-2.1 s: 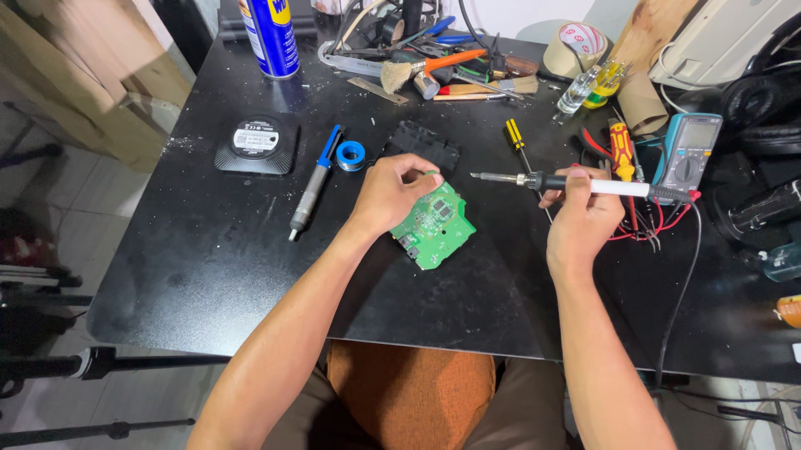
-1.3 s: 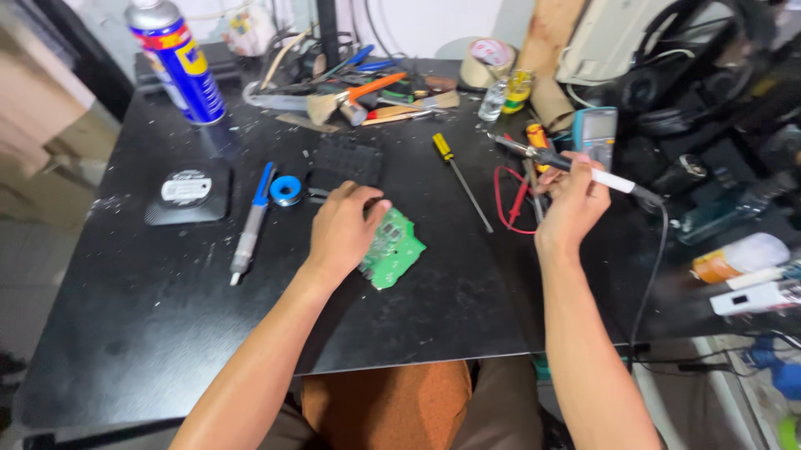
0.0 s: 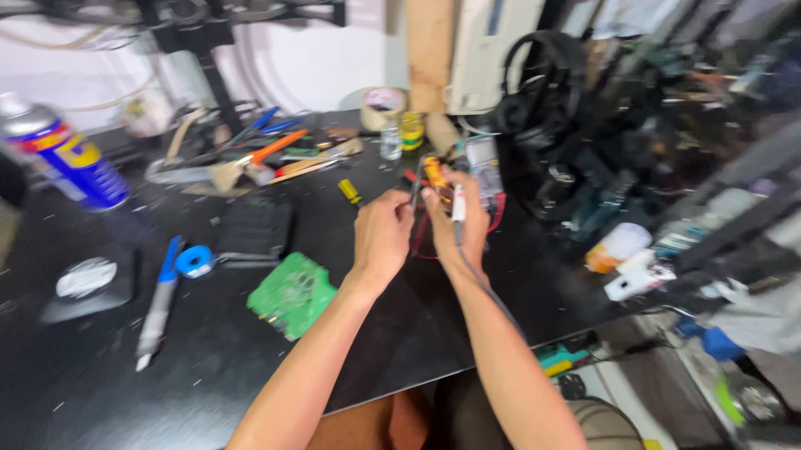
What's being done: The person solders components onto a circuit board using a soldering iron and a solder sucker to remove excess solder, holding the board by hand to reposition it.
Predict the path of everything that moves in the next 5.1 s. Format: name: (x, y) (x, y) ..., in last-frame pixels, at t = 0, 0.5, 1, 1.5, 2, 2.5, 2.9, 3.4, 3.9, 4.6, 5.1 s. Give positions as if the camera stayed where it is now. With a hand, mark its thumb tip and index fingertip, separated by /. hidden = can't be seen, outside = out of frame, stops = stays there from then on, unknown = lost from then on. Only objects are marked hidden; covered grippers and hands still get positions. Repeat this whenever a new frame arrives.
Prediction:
white-handled soldering iron: (458, 196) (392, 176) (400, 171) (397, 179) (391, 184) (386, 192) (379, 199) (343, 239) (334, 238) (316, 187) (321, 208)
green circuit board: (292, 295) (331, 295) (304, 261) (288, 252) (287, 252) (287, 254) (284, 252) (262, 236) (248, 243) stops
metal tweezers: (414, 193) (350, 191) (351, 183) (348, 190) (344, 193) (342, 209) (339, 223) (318, 258) (307, 278) (229, 297) (223, 284)
black plastic case half: (255, 233) (255, 233) (255, 233) (255, 233) (255, 233) (255, 233) (269, 220) (281, 224) (263, 234) (235, 292) (235, 292)
left hand: (408, 204)/(409, 200) (352, 277)/(306, 238) (315, 292)/(289, 229) (298, 277)/(279, 223) (299, 279)/(280, 227) (293, 278)/(282, 233) (298, 281)/(283, 241) (278, 271)/(267, 239) (307, 285)/(292, 265) (239, 301)/(237, 281) (229, 291)/(236, 274)
right hand: (427, 194)/(447, 178) (357, 183)/(374, 162) (363, 174)/(388, 156) (359, 180)/(386, 163) (352, 186)/(380, 167) (348, 203)/(370, 181) (345, 220)/(364, 192) (332, 270)/(329, 246) (316, 249)/(311, 239) (307, 185)/(299, 181) (306, 204)/(307, 205)

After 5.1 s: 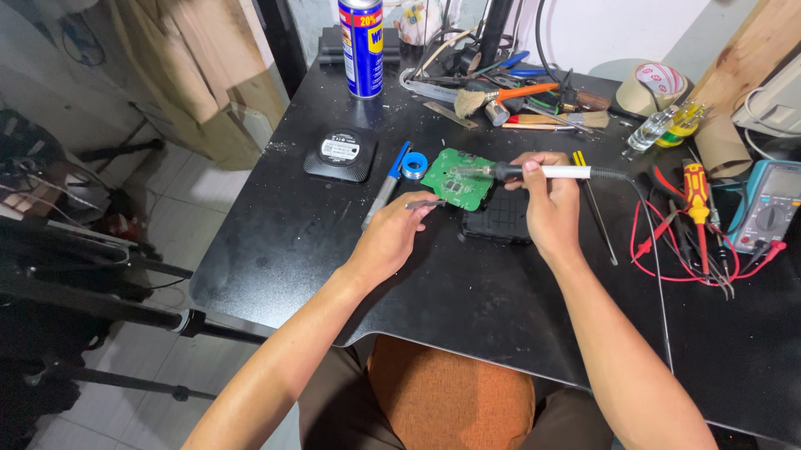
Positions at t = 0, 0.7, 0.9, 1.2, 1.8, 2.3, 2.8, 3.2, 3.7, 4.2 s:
green circuit board: (458, 179) (458, 179) (461, 176) (464, 179) (471, 172) stops
metal tweezers: (423, 204) (406, 193) (405, 193) (420, 200) (432, 192) stops
blue and silver solder sucker: (386, 189) (379, 172) (378, 169) (363, 188) (370, 185) stops
left hand: (426, 212)/(435, 200) (415, 193)/(420, 187) (412, 194)/(417, 190) (410, 203)/(417, 194) (418, 201)/(424, 195) (419, 199)/(425, 191) stops
right hand: (530, 161)/(527, 163) (514, 165)/(512, 169) (526, 163)/(520, 165) (535, 161)/(527, 161) (540, 158)/(529, 164) (545, 160)/(536, 166) (537, 164)/(532, 167) (534, 169)/(534, 170) stops

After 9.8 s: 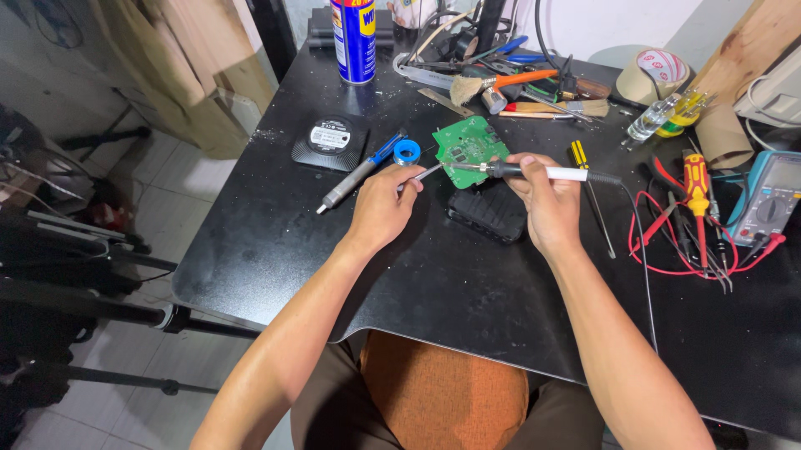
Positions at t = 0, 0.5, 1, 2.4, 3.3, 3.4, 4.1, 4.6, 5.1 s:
left hand: (414, 181)/(423, 170) (413, 181)/(422, 169) (413, 182)/(422, 171) (411, 189)/(424, 172) (411, 186)/(420, 173) (411, 186)/(421, 173) (413, 188)/(422, 174) (404, 186)/(414, 171) (397, 184)/(405, 168)

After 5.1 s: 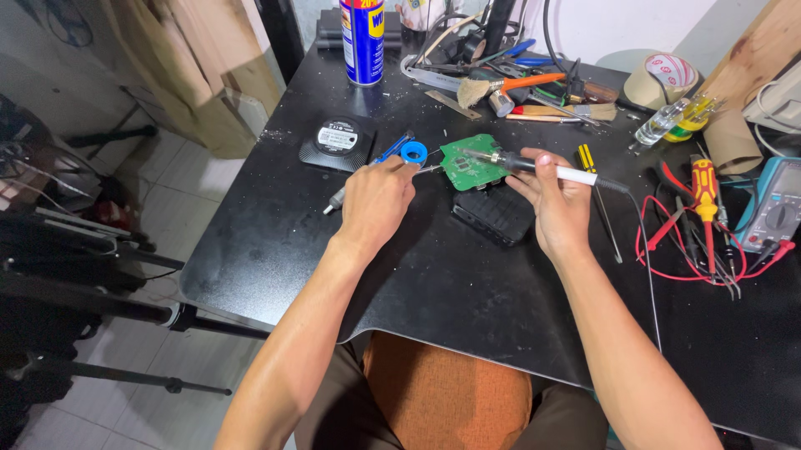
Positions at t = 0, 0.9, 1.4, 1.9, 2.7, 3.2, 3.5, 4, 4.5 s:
white-handled soldering iron: (546, 169) (540, 170) (534, 170) (536, 167) (519, 165) (609, 152) (617, 153) (614, 151) (591, 162)
green circuit board: (474, 162) (474, 160) (470, 158) (469, 159) (482, 154) (535, 118) (543, 118) (537, 135) (522, 176)
metal tweezers: (427, 170) (451, 157) (452, 161) (439, 165) (424, 183) (440, 188) (440, 191) (428, 209) (428, 209)
black plastic case half: (492, 214) (492, 214) (492, 214) (492, 214) (490, 208) (518, 194) (520, 174) (530, 171) (527, 209)
left hand: (405, 184)/(413, 168) (434, 184)/(446, 159) (445, 178)/(454, 166) (440, 177)/(447, 166) (404, 190)/(413, 181) (414, 195)/(421, 188) (414, 197)/(420, 189) (446, 190)/(440, 163) (488, 181)/(488, 168)
right hand: (546, 157)/(525, 154) (506, 177)/(524, 145) (499, 179)/(515, 147) (504, 175)/(519, 145) (504, 175)/(505, 150) (565, 149)/(598, 127) (572, 149)/(608, 128) (567, 154)/(605, 127) (555, 180)/(575, 145)

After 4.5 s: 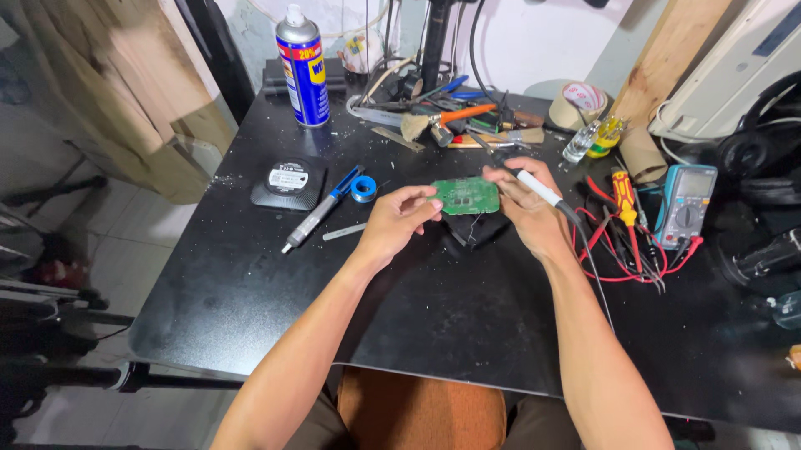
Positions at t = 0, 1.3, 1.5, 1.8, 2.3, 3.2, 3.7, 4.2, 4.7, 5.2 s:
white-handled soldering iron: (526, 179) (535, 183) (557, 188) (564, 207) (557, 222) (559, 237) (561, 233) (560, 234) (560, 232) (569, 227)
green circuit board: (466, 196) (453, 232) stops
blue and silver solder sucker: (322, 210) (322, 210) (322, 210) (308, 228) (326, 184) (399, 202) (399, 210) (401, 201) (331, 191) (283, 183)
black plastic case half: (476, 226) (480, 210) stops
left hand: (436, 204)/(437, 191) (444, 268)/(416, 199) (442, 250)/(418, 203) (368, 196)/(366, 179) (333, 193)/(326, 171) (383, 182)/(404, 177) (384, 190)/(394, 180) (378, 174)/(401, 181) (264, 159)/(320, 200) (245, 170)/(268, 181)
right hand: (498, 197)/(510, 165) (521, 183)/(517, 162) (547, 183)/(539, 170) (559, 201)/(552, 198) (547, 218)/(539, 219) (550, 233)/(551, 229) (554, 228)/(555, 224) (552, 229)/(581, 215) (553, 225)/(583, 211) (558, 222)/(588, 209)

